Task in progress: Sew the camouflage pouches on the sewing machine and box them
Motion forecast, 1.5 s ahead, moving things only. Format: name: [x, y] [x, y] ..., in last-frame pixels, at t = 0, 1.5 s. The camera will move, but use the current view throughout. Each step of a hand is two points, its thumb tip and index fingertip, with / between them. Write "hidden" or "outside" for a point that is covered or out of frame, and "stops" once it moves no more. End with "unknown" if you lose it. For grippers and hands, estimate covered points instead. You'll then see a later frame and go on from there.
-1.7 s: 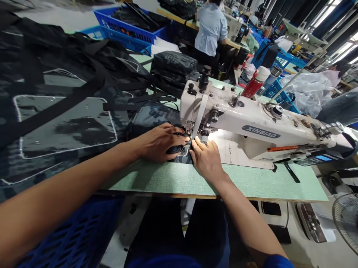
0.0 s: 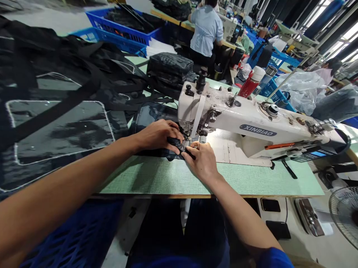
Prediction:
dark camouflage pouch: [158, 126] [159, 114]
left hand: [181, 148]/[180, 143] [184, 137]/[181, 131]
right hand: [184, 152]/[184, 151] [192, 148]/[187, 148]

